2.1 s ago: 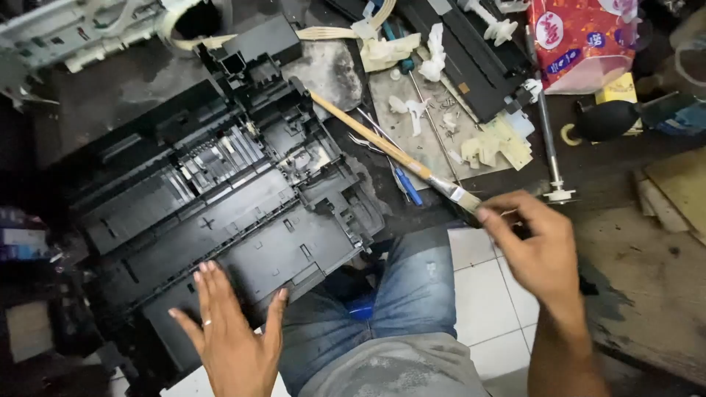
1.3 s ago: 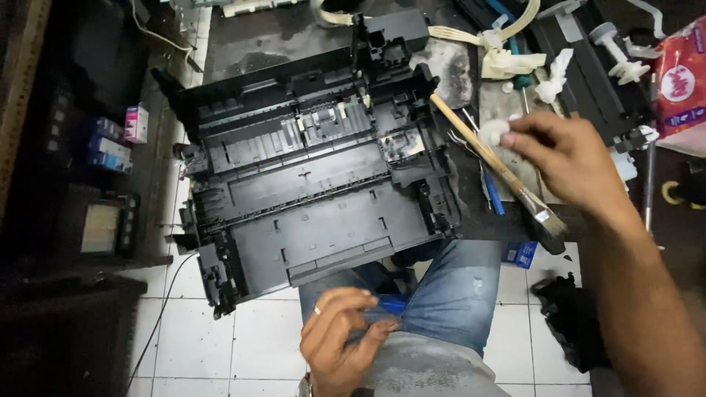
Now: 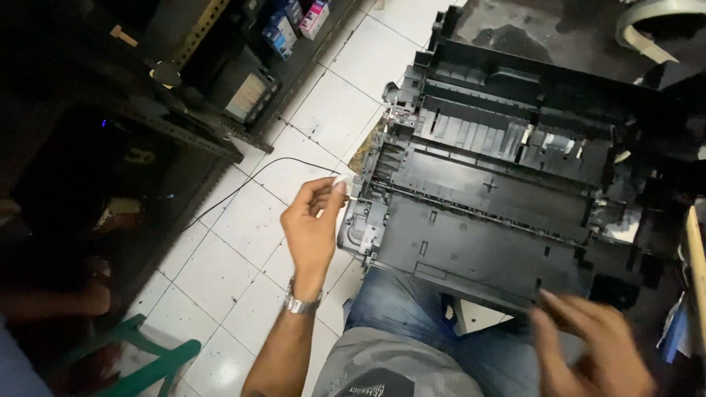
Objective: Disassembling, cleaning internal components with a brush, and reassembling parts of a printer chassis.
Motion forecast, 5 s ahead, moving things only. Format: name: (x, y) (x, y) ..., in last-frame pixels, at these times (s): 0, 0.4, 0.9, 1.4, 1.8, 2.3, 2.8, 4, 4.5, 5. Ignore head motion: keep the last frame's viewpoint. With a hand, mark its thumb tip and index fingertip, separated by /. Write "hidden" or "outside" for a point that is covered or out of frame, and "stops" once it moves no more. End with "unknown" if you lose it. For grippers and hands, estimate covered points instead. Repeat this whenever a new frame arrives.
small white plastic gear: (344, 184) (345, 184) (360, 180) (356, 187) (357, 184) (360, 184) (358, 179) hidden hidden hidden
left hand: (341, 190)/(334, 182) (342, 186)/(339, 179) (355, 184)/(352, 177) (354, 189)/(350, 182) (353, 189)/(350, 183) (357, 188)/(355, 181) (355, 185)/(351, 180) (356, 186)/(354, 179) (355, 190)/(353, 181) (350, 184)/(348, 172)
right hand: (543, 331)/(548, 308) (433, 228)/(427, 204) (432, 200)/(425, 192) (418, 201)/(418, 198) (419, 198)/(417, 200) (419, 197)/(421, 201) (418, 196)/(421, 202) (417, 195)/(411, 196) (419, 191)/(419, 190) (414, 191)/(413, 194)

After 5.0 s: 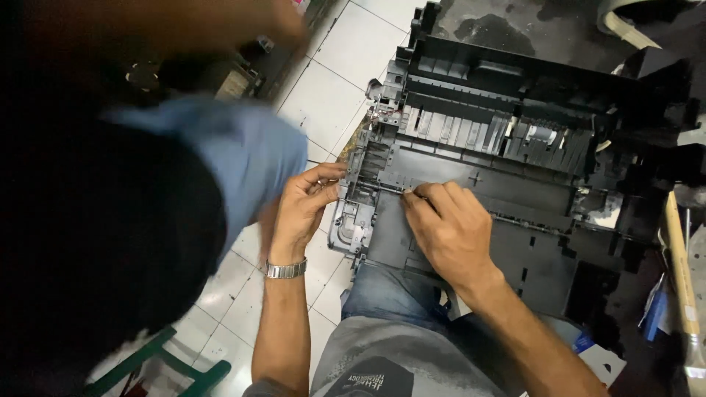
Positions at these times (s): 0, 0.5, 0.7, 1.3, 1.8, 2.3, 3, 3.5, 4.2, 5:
left hand: (344, 185)/(341, 173) (346, 184)/(345, 176) (346, 184)/(347, 177) (351, 184)/(351, 176) (353, 192)/(351, 178) (352, 187)/(354, 181) (355, 183)/(354, 179) (358, 182)/(354, 178) (350, 181)/(357, 180) (379, 219)/(359, 188)
right hand: (409, 193)/(408, 196) (412, 190)/(409, 192) (410, 191)/(409, 194) (416, 194)/(410, 192) (416, 193)/(410, 192) (419, 193)/(410, 192) (420, 192)/(411, 193) (420, 194)/(411, 194) (415, 193)/(411, 189) (427, 199)/(414, 196)

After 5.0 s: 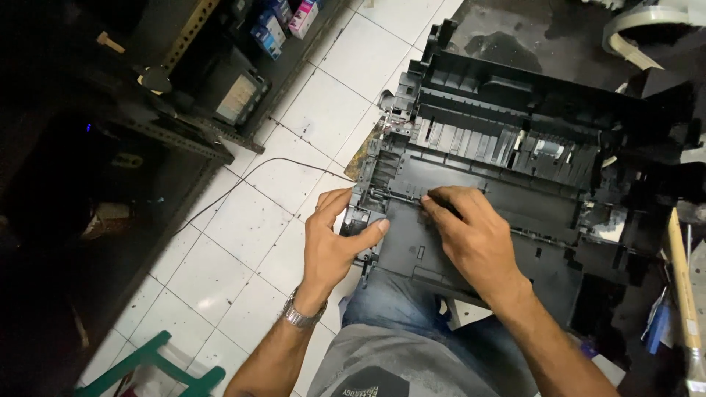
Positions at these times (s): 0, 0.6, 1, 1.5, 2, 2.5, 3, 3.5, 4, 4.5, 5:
black plastic printer chassis: (493, 192) (493, 192) (493, 192) (493, 192) (498, 195) (521, 193) (562, 185) (576, 188) (534, 197) (526, 209) (524, 207)
small white plastic gear: hidden hidden hidden hidden hidden (406, 206) (469, 205) (475, 208) hidden hidden hidden
left hand: (388, 226)/(367, 194) (377, 220)/(362, 186) (361, 199)/(372, 195) (337, 185)/(361, 169) (328, 184)/(354, 178) (390, 221)/(392, 209) (457, 232)/(443, 213) (466, 239)/(433, 165) (395, 211)/(410, 159) (377, 217)/(395, 170) (371, 215)/(386, 169)
right hand: (435, 207)/(423, 204) (465, 238)/(467, 214) (455, 243)/(467, 218) (426, 192)/(435, 183) (423, 198)/(434, 190) (469, 223)/(479, 198) (535, 226)/(538, 199) (550, 205)/(545, 201) (511, 252)/(513, 238) (645, 379)/outside (631, 346)/(666, 338)

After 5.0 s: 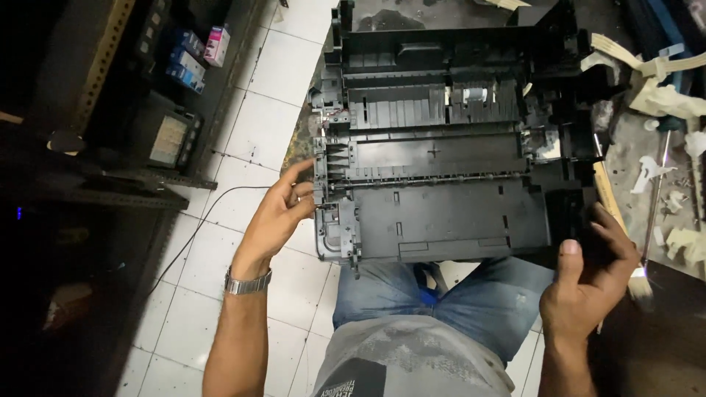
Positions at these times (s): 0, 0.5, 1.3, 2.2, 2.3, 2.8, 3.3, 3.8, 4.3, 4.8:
black plastic printer chassis: (443, 152) (436, 151) (431, 154) (428, 160) (428, 161) (426, 162) (424, 160) stops
left hand: (313, 205)/(315, 157) (301, 202)/(310, 150) (297, 202)/(298, 160) (304, 209)/(281, 141) (303, 210)/(275, 137) (303, 213)/(277, 141) (298, 213)/(263, 137) (300, 216)/(269, 143) (301, 213)/(271, 148) (302, 213)/(274, 151)
right hand: (570, 248)/(595, 230) (547, 252)/(582, 238) (572, 199)/(533, 186) (552, 192)/(528, 177) (552, 192)/(528, 177) (555, 192)/(532, 178) (551, 192)/(531, 179) (553, 194)/(534, 180) (556, 191)/(538, 176) (557, 193)/(539, 177)

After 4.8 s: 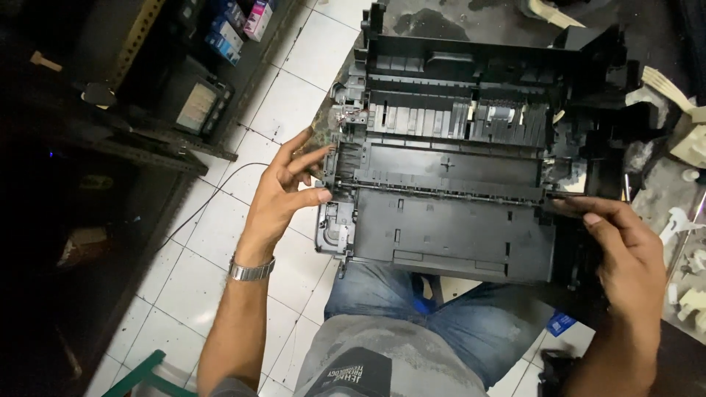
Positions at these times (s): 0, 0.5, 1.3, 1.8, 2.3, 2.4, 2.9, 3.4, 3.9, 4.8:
black plastic printer chassis: (456, 165) (458, 166) (462, 167) (467, 170) (474, 174) (474, 174) (494, 168) (494, 168) (467, 166) (466, 162)
left hand: (330, 199)/(310, 133) (331, 196)/(313, 132) (326, 192)/(313, 132) (330, 196)/(317, 136) (250, 202)/(270, 231) (298, 240)/(299, 238) (262, 195)/(259, 187) (273, 175)/(258, 161) (285, 180)/(287, 166) (280, 154)/(292, 160)
right hand: (593, 222)/(577, 202) (593, 220)/(576, 201) (587, 218)/(567, 199) (593, 219)/(569, 204) outside/(638, 298) (581, 308)/(674, 297) (590, 273)/(624, 256) (583, 268)/(622, 253) (553, 266)/(598, 250) (569, 263)/(605, 257)

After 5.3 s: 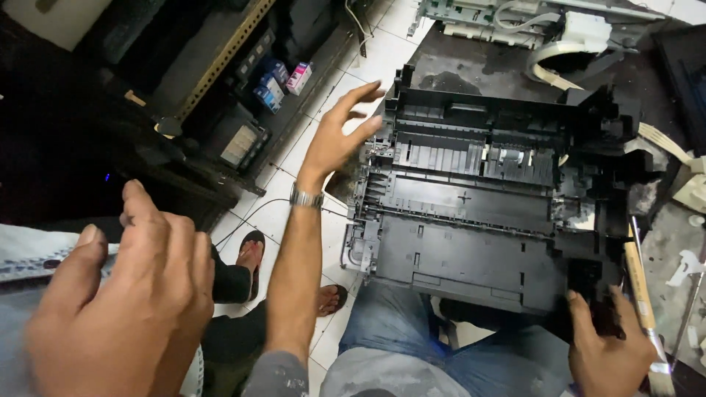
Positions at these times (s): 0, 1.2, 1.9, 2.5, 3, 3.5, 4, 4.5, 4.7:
black plastic printer chassis: (474, 200) (511, 213) (503, 236) (490, 234) (476, 221) (487, 223) (490, 228) (453, 207) (433, 191)
left hand: (383, 124)/(379, 83) (377, 145)/(394, 103) (407, 344)/(399, 301) (422, 377)/(408, 346) (374, 309)/(417, 273) (408, 253)/(415, 254) (411, 240)/(410, 240) (405, 270)/(396, 264) (400, 233)/(386, 236)
right hand: (577, 300)/(611, 293) (689, 264)/outside (627, 150)/(639, 122) (585, 145)/(603, 103) outside outside/(683, 368) (614, 389)/(662, 352) (705, 310)/(677, 252) outside/(684, 225)

